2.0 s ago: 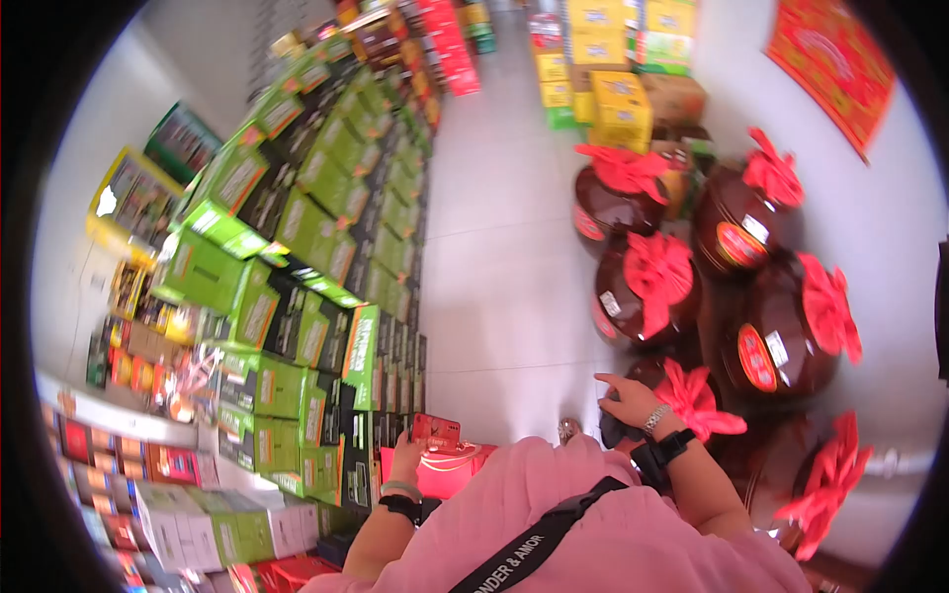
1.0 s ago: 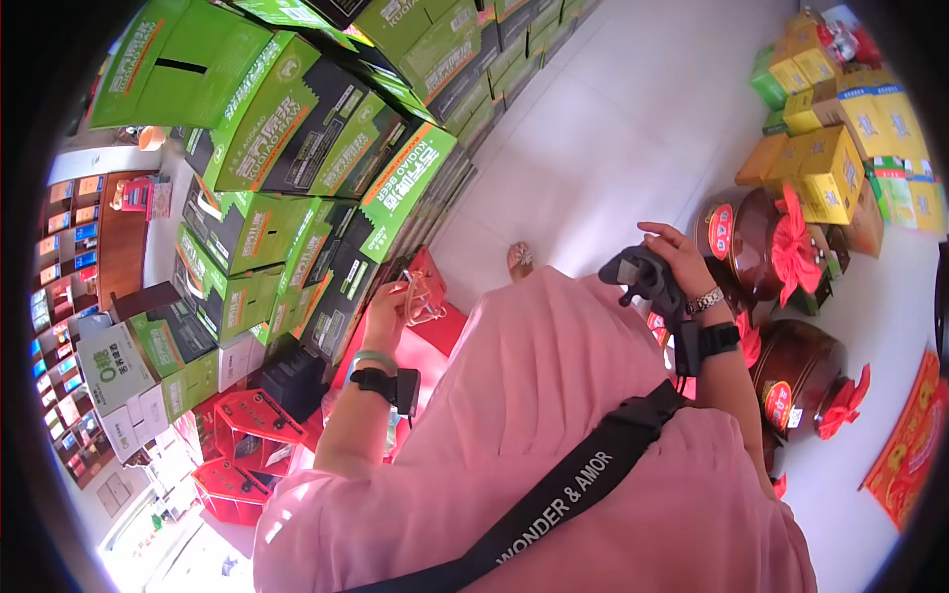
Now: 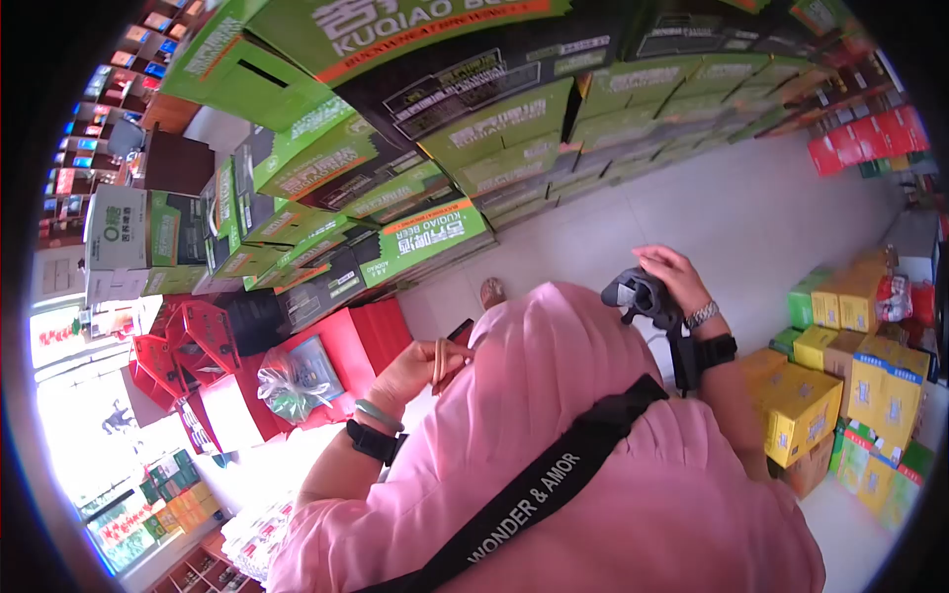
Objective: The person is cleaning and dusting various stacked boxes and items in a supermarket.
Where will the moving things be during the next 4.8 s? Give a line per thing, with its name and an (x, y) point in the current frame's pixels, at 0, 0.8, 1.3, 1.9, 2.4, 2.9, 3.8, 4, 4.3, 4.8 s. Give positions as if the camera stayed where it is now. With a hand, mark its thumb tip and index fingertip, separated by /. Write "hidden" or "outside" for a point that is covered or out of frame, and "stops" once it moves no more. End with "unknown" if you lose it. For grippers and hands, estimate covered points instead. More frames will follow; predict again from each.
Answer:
phone in red case with strap: (455, 341) (531, 222) (627, 196) (630, 160) (627, 188) (618, 212) (599, 216) (613, 278) (585, 249) (667, 256)
dark gray cleaning cloth: (641, 296) (692, 310) (699, 275) (685, 330) (724, 327) (704, 303) (671, 310) (673, 298) (634, 304) (711, 327)
left hand: (459, 354)/(471, 354) (516, 260)/(547, 250) (622, 301)/(672, 266) (674, 261)/(667, 251) (660, 280)/(656, 263) (660, 318)/(671, 299) (629, 306)/(640, 288) (606, 320)/(602, 305) (584, 321)/(578, 312) (631, 267)/(627, 258)
right hand: (644, 261)/(635, 255) (616, 347)/(619, 330) (629, 296)/(634, 283) (661, 310)/(652, 284) (698, 357)/(716, 345) (692, 261)/(700, 261) (621, 286)/(630, 270) (637, 276)/(621, 241) (604, 273)/(582, 256) (671, 304)/(668, 294)

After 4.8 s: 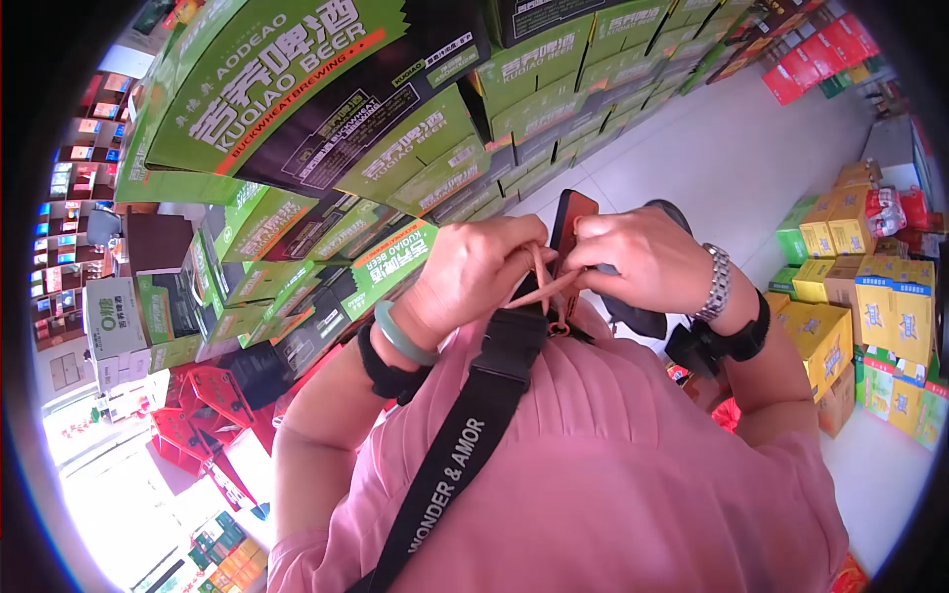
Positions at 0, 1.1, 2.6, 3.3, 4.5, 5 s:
phone in red case with strap: (572, 234) (521, 292) (459, 211) (575, 144) (332, 283) (223, 268)
dark gray cleaning cloth: (641, 296) (649, 229) hidden hidden (576, 168) (554, 169)
left hand: (536, 255)/(528, 247) (524, 331)/(530, 326) (451, 254)/(460, 234) (596, 167)/(601, 146) (344, 281)/(352, 282) (200, 272)/(219, 252)
right hand: (587, 282)/(584, 273) (622, 184)/(599, 152) unknown

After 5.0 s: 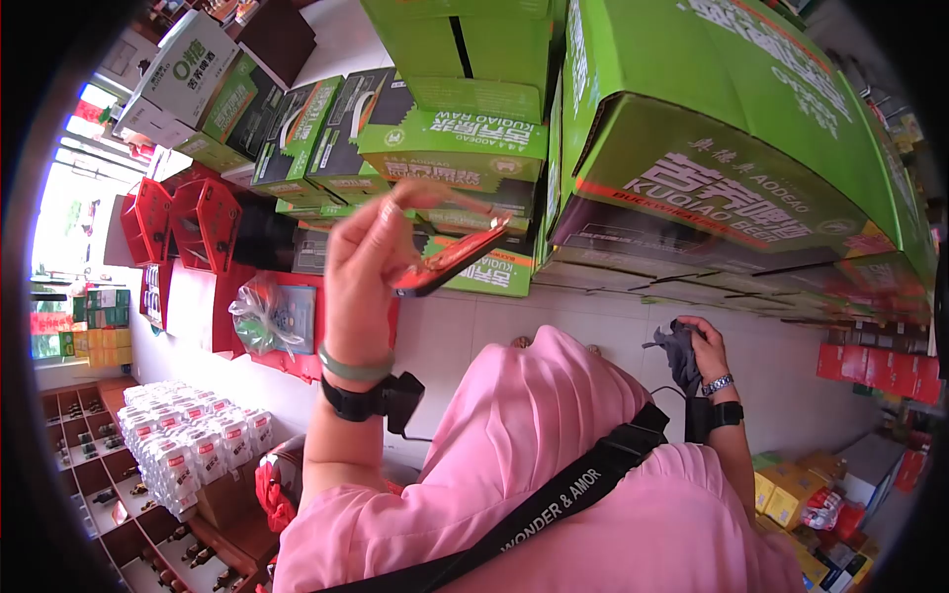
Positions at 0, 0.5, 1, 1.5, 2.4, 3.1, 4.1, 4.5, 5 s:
phone in red case with strap: (452, 259) (413, 119) (393, 122) (385, 115) (451, 103) (451, 103) (451, 103) hidden hidden
dark gray cleaning cloth: (678, 354) (682, 368) (682, 368) (688, 363) (807, 135) (936, 265) (727, 5) (859, 154) hidden
left hand: (389, 201)/(424, 196) (332, 8)/(362, 4) (333, 37)/(352, 32) (384, 45)/(391, 35) (408, 28)/outside (804, 135)/(774, 75) (768, 149)/(792, 125) (756, 169)/(771, 147) (759, 160)/(765, 123)
right hand: (687, 330)/(679, 321) (694, 349)/(688, 337) (694, 348)/(688, 335) (700, 344)/(694, 330) (705, 160)/(713, 92) (915, 292)/(931, 280) (722, 36)/outside (837, 210)/(839, 131) unknown

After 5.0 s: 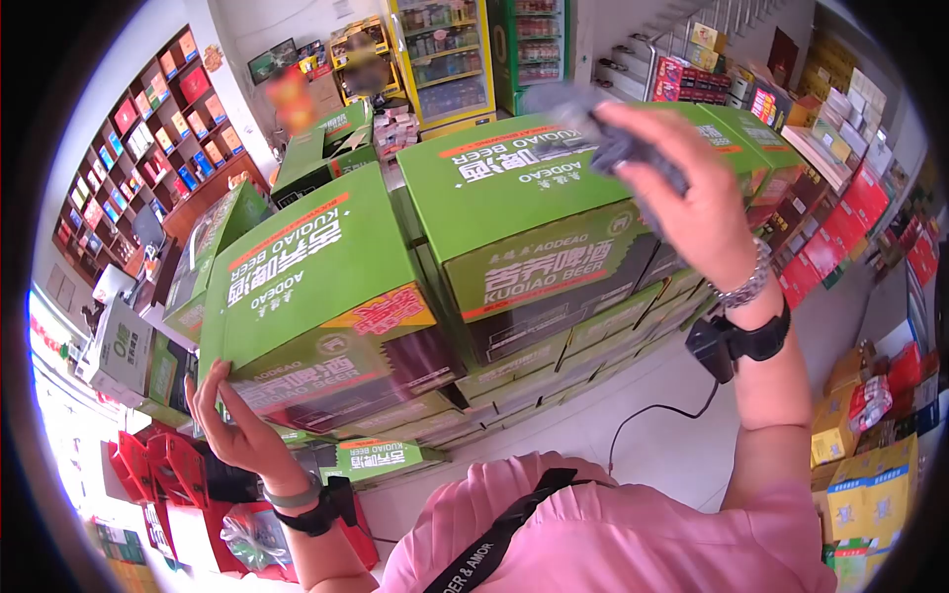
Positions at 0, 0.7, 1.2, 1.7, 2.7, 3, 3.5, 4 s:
dark gray cleaning cloth: (615, 141) (529, 149) (642, 174) (721, 138) (712, 131) (611, 128) (625, 176) (773, 160)
left hand: (224, 386)/(219, 369) (371, 290)/(357, 266) (373, 296)/(356, 268) (367, 297)/(351, 268) (366, 296)/(351, 268) (367, 296)/(354, 267) (362, 304)/(350, 270) (604, 218)/(606, 173)
right hand: (622, 173)/(602, 118) (527, 159)/(499, 145) (661, 204)/(644, 187) (722, 138)/(713, 122) (708, 130)/(699, 116) (617, 147)/(591, 125) (609, 215)/(583, 194) (779, 179)/(773, 164)

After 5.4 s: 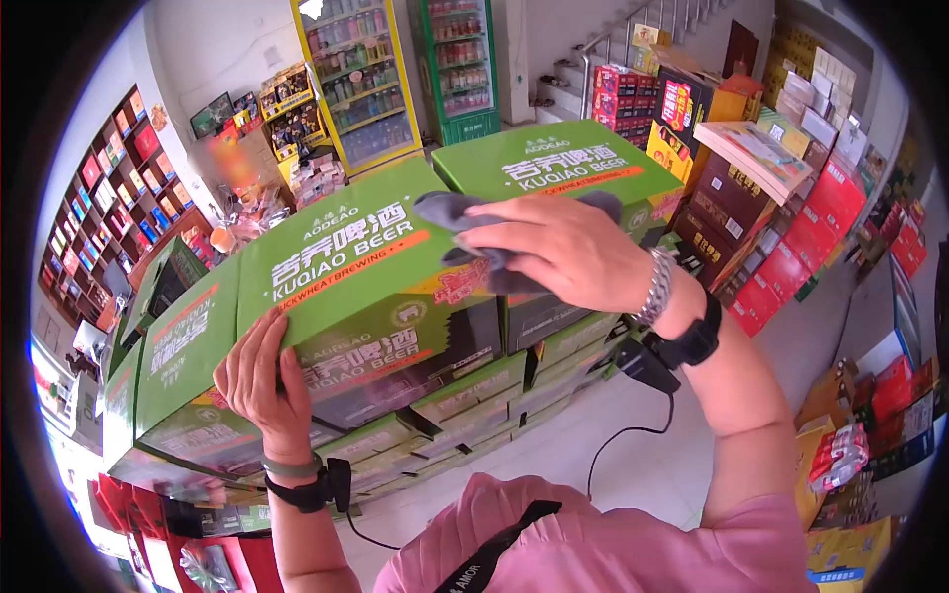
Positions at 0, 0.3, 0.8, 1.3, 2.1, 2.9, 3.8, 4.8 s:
dark gray cleaning cloth: (497, 237) (668, 183) (495, 313) (610, 295) (619, 299) (479, 373) (294, 463) (179, 497)
left hand: (284, 345)/(277, 316) (282, 345)/(281, 317) (285, 345)/(282, 315) (280, 344)/(283, 313) (281, 342)/(281, 315) (282, 342)/(281, 324) (267, 510)/(248, 488) outside
right hand: (516, 260)/(473, 237) (675, 207)/(672, 174) (487, 345)/(474, 327) (605, 299)/(634, 280) (617, 298)/(644, 283) (491, 399)/(460, 388) (294, 500)/(274, 498) (197, 507)/(179, 509)

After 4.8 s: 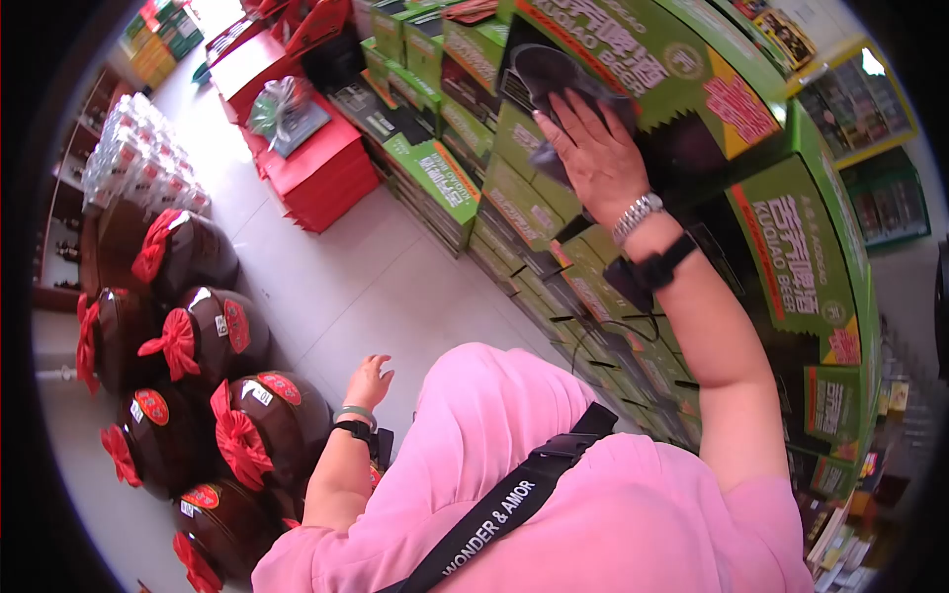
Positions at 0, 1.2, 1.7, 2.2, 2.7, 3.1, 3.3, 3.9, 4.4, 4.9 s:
dark gray cleaning cloth: (575, 119) (576, 19) (463, 101) (421, 154) (377, 39) (407, 21) (425, 28) (499, 36) (471, 26) (407, 28)
left hand: (392, 375)/(388, 361) (346, 372)/(339, 363) (307, 280)/(305, 270) (292, 328)/(290, 322) (244, 232)/(246, 227) (219, 215)/(220, 211) (219, 217)/(221, 216) (226, 161)/(226, 161) (226, 176)/(227, 177) (195, 213)/(196, 216)
right hand: (569, 154)/(547, 116) (592, 51)/(563, 13) (462, 128)/(452, 117) (422, 138)/(408, 136) (389, 32)/(382, 19) (417, 9)/outside (429, 18)/(432, 7) (506, 13)/(514, 10) (481, 2)/outside (418, 11)/(422, 7)

